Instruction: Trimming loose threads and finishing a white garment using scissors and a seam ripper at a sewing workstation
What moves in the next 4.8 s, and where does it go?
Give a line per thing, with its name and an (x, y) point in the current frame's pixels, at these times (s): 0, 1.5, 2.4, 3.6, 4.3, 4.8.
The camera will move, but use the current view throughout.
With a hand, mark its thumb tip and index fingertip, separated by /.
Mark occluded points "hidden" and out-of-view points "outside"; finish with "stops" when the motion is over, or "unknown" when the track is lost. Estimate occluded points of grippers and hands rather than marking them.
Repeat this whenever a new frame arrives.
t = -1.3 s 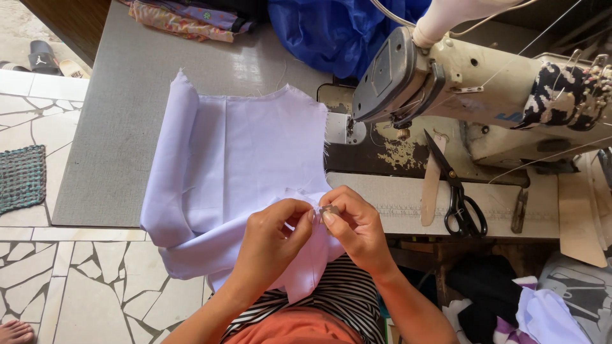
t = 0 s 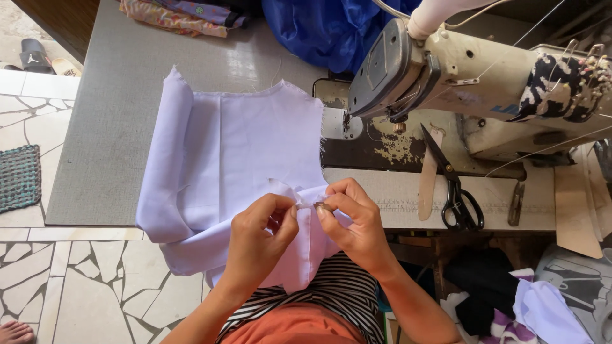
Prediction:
lavender-white garment: (234, 177) (258, 168) (261, 152) (262, 155) stops
metal razor blade: (322, 206) hidden (347, 121) (351, 119) (343, 120) (339, 125)
left hand: (290, 214)/(293, 218) (331, 125)/(332, 130) (333, 128)/(335, 133) (327, 133)/(330, 138) (322, 136)/(327, 141) (313, 147)/(318, 152)
right hand: (321, 209)/(323, 215) (355, 158)/(358, 162) (352, 130)/(352, 129) (349, 123)/(352, 131) (347, 126)/(349, 133) (341, 133)/(345, 139)

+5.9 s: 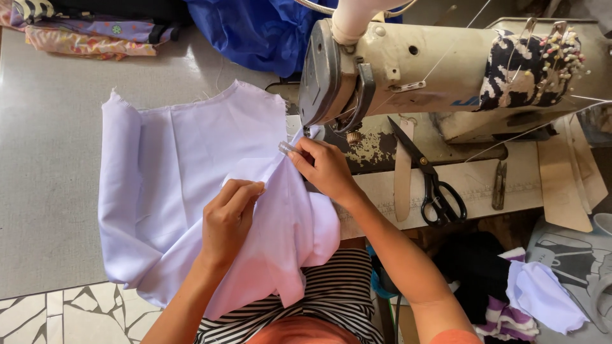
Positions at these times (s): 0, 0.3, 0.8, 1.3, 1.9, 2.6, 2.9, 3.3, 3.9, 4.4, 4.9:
lavender-white garment: (215, 188) (215, 187) (215, 190) (212, 190) (208, 199) (206, 205) (205, 205) (206, 207) (203, 214) (200, 219) (201, 226)
metal razor blade: (288, 149) (289, 146) (290, 145) (282, 156) (277, 164) (271, 175) (272, 177) (272, 181) (267, 195) (263, 197) (256, 209)
left hand: (254, 187)/(262, 193) (256, 190)/(264, 194) (242, 203)/(250, 207) (244, 207)/(253, 211) (231, 237)/(239, 236) (218, 267)/(227, 265) (224, 268)/(228, 266) (187, 294)/(193, 294) (186, 307)/(195, 305) (187, 326)/(196, 323) outside
right hand: (291, 154)/(297, 159) (292, 152)/(297, 158) (292, 151)/(299, 157) (285, 160)/(293, 164) (282, 169)/(290, 175) (276, 179)/(282, 187) (276, 182)/(282, 189) (277, 187)/(283, 194) (273, 199)/(280, 204) (269, 201)/(277, 208) (261, 212)/(267, 217)

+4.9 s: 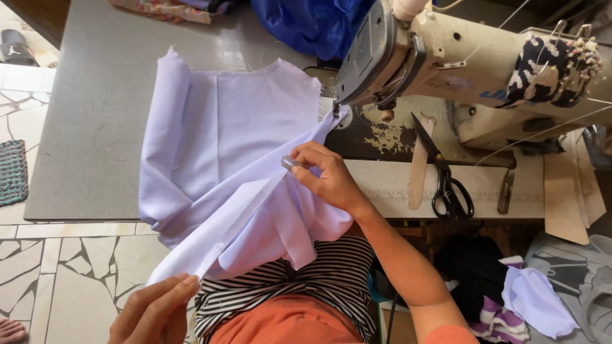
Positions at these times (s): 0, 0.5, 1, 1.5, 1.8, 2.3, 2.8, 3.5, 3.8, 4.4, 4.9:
lavender-white garment: (243, 167) (242, 167) (243, 162) (242, 168) (237, 161) (240, 163) (236, 168) (234, 170) (231, 176) (225, 189) (224, 191)
metal razor blade: (291, 164) (289, 169) (301, 161) (300, 170) (301, 173) (293, 181) (287, 191) (280, 196) (265, 205) (246, 221) (248, 227)
left hand: (185, 286)/(194, 281) (170, 292)/(181, 286) (256, 204)/(253, 203) (239, 244)/(238, 242) (266, 189)/(275, 178) (273, 196)/(277, 203) (266, 205)/(270, 209) (227, 236)/(237, 235) (228, 249)/(236, 245) (189, 281)/(198, 277) (158, 292)/(166, 297)
right hand: (295, 168)/(298, 174) (294, 174)/(300, 180) (301, 168)/(305, 177) (302, 175)/(303, 183) (303, 179)/(305, 187) (296, 186)/(298, 192) (288, 195)/(294, 202) (283, 202)/(288, 209) (271, 210)/(276, 216) (253, 227)/(259, 233) (253, 234)/(259, 240)

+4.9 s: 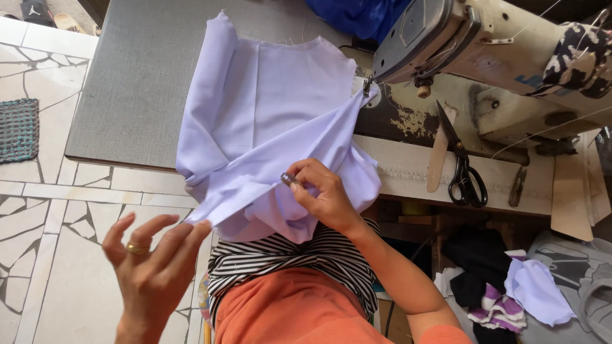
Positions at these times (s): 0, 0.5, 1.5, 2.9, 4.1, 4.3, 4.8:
lavender-white garment: (273, 139) (271, 145) (280, 134) (300, 124) (291, 125) (291, 123) (300, 112)
metal razor blade: (288, 179) (273, 180) (331, 124) (386, 143) (346, 173) (344, 178) (350, 177)
left hand: (206, 223)/(213, 228) (200, 237)/(211, 240) (300, 201)/(295, 201) (358, 154)/(369, 141) (320, 186)/(327, 192) (318, 182)/(321, 189) (310, 185)/(320, 186)
right hand: (292, 186)/(297, 192) (278, 187)/(281, 193) (333, 130)/(329, 133) (386, 147)/(381, 152) (347, 178)/(353, 181) (346, 184)/(352, 186) (356, 177)/(356, 184)

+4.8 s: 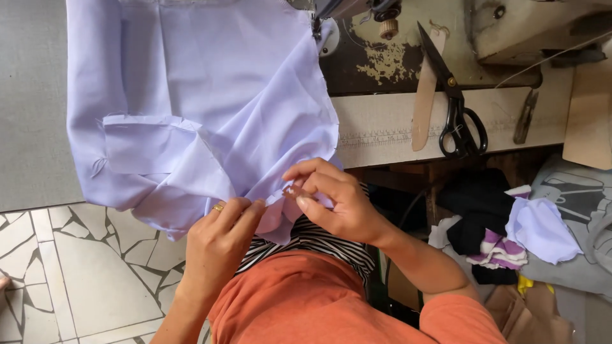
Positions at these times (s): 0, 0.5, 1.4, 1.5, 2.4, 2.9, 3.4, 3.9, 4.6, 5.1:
lavender-white garment: (203, 115) (198, 111) (198, 111) (197, 111) (213, 111) (213, 103) (152, 75) (183, 82) (171, 97) (116, 104)
metal razor blade: (292, 192) (287, 186) (281, 197) (277, 200) (298, 158) (352, 104) (354, 108) (378, 103) (363, 137) hidden
left hand: (247, 206)/(260, 204) (256, 223)/(266, 214) (230, 241)/(241, 229) (230, 240)/(240, 228) (147, 163)/(152, 164) (196, 106)/(135, 27) (27, 1)/outside (150, 186)/(36, 134) (159, 190)/(126, 178) unknown
right hand: (298, 192)/(302, 199) (293, 190)/(298, 195) (285, 201)/(284, 205) (283, 203)/(288, 206) (302, 163)/(306, 166) (353, 113)/(359, 126) (351, 116)/(356, 129) (375, 110)/(383, 124) (358, 142)/(359, 157) (218, 187)/(208, 170)

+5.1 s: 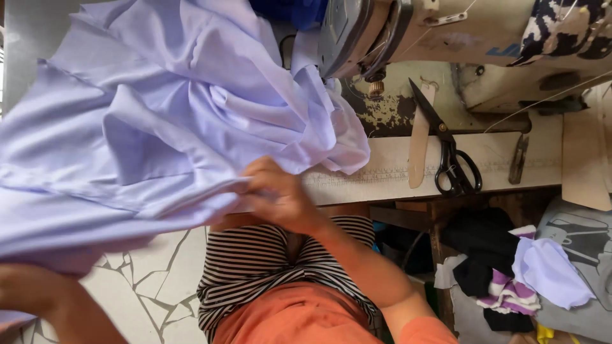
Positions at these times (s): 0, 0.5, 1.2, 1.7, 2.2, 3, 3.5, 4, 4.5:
lavender-white garment: (172, 134) (251, 112) (199, 104) (197, 108) (192, 115) (195, 120) (192, 122) (194, 124) (194, 116)
metal razor blade: hidden hidden (368, 154) (321, 152) (278, 179) (271, 187) (263, 191) (260, 200) (302, 165)
right hand: (241, 201)/(234, 187) (269, 270)/(273, 266) (364, 161)/(359, 168) (316, 161)/(308, 165) (277, 185)/(287, 194) (274, 197)/(274, 195) (265, 198)/(272, 201) (259, 208)/(261, 209) (297, 172)/(297, 184)

